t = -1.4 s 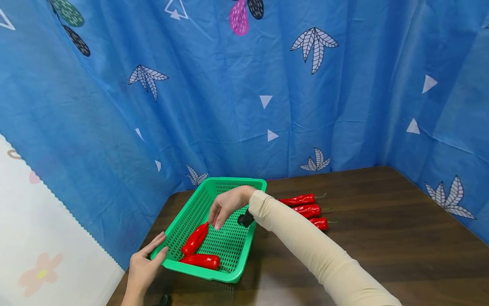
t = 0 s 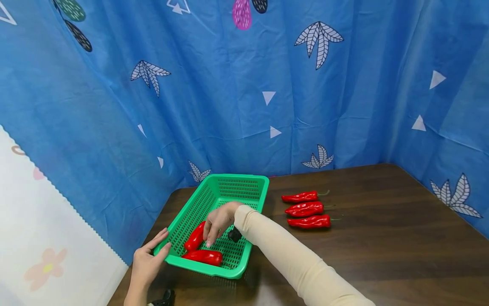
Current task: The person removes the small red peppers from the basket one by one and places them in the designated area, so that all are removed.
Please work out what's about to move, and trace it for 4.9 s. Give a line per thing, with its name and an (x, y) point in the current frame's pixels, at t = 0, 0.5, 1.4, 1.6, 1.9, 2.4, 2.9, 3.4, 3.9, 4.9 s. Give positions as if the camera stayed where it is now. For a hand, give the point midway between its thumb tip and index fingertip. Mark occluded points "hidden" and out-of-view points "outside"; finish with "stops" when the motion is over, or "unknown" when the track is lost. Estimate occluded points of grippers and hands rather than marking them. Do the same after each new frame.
right hand: (204, 246) (206, 251) (210, 259) (209, 259) (209, 260) (207, 261) (206, 262) (205, 262) (203, 259) (204, 253)

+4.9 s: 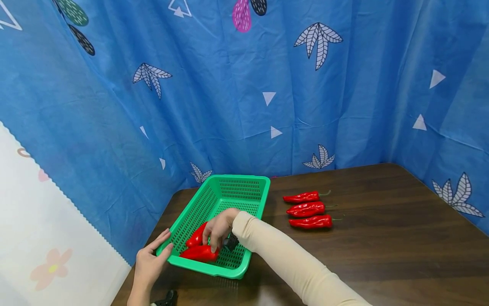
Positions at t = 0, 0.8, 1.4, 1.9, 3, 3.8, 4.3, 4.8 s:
red pepper: (201, 253) (203, 250) (203, 248) (201, 244) (204, 232) (218, 225) (238, 224) (255, 225)
right hand: (206, 253) (209, 248) (209, 246) (209, 241) (216, 230) (232, 223) (252, 221) (268, 222)

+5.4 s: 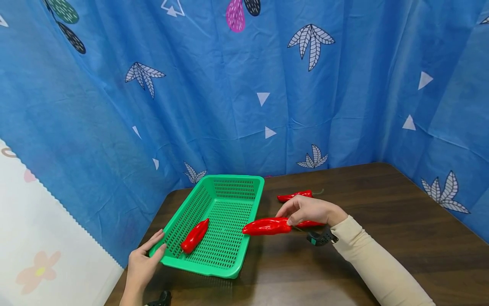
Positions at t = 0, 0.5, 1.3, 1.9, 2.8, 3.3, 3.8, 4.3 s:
red pepper: (268, 226) (284, 228) (300, 234) (303, 235) (304, 234) (305, 234) (305, 233) (298, 237)
right hand: (282, 224) (297, 227) (315, 232) (320, 234) (324, 234) stops

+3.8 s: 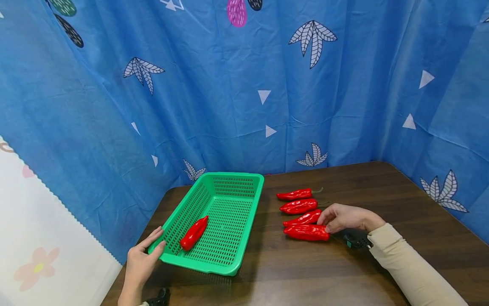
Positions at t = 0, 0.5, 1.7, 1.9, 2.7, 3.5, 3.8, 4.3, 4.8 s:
right hand: (323, 232) (324, 231) (303, 220) (294, 215) (251, 199) (227, 190) (220, 190) (212, 199) (206, 208)

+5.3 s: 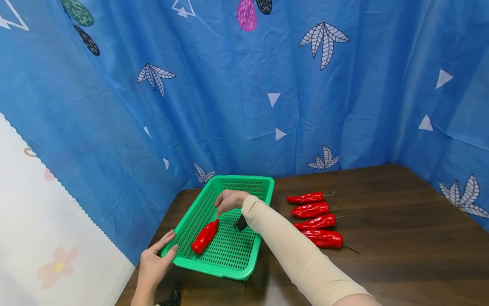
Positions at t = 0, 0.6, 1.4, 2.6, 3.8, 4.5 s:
red pepper: (206, 237) (206, 237) (205, 237) (204, 236) (203, 232) (202, 224)
right hand: (213, 213) (213, 216) (215, 223) (213, 223) (205, 228) (203, 222)

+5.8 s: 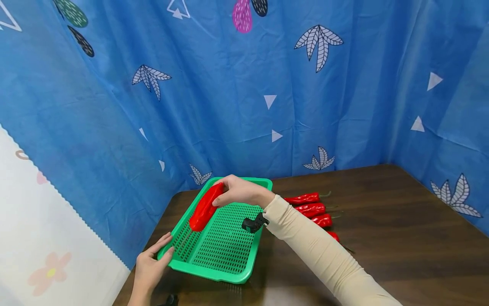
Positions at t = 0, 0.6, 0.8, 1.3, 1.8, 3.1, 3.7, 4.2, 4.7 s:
red pepper: (206, 207) (232, 208) (242, 207) (263, 213) (278, 218) (298, 220) (301, 230) (305, 233) (304, 238)
right hand: (209, 203) (235, 201) (244, 201) (265, 206) (281, 211) (298, 210) (299, 223) (301, 226) (295, 230)

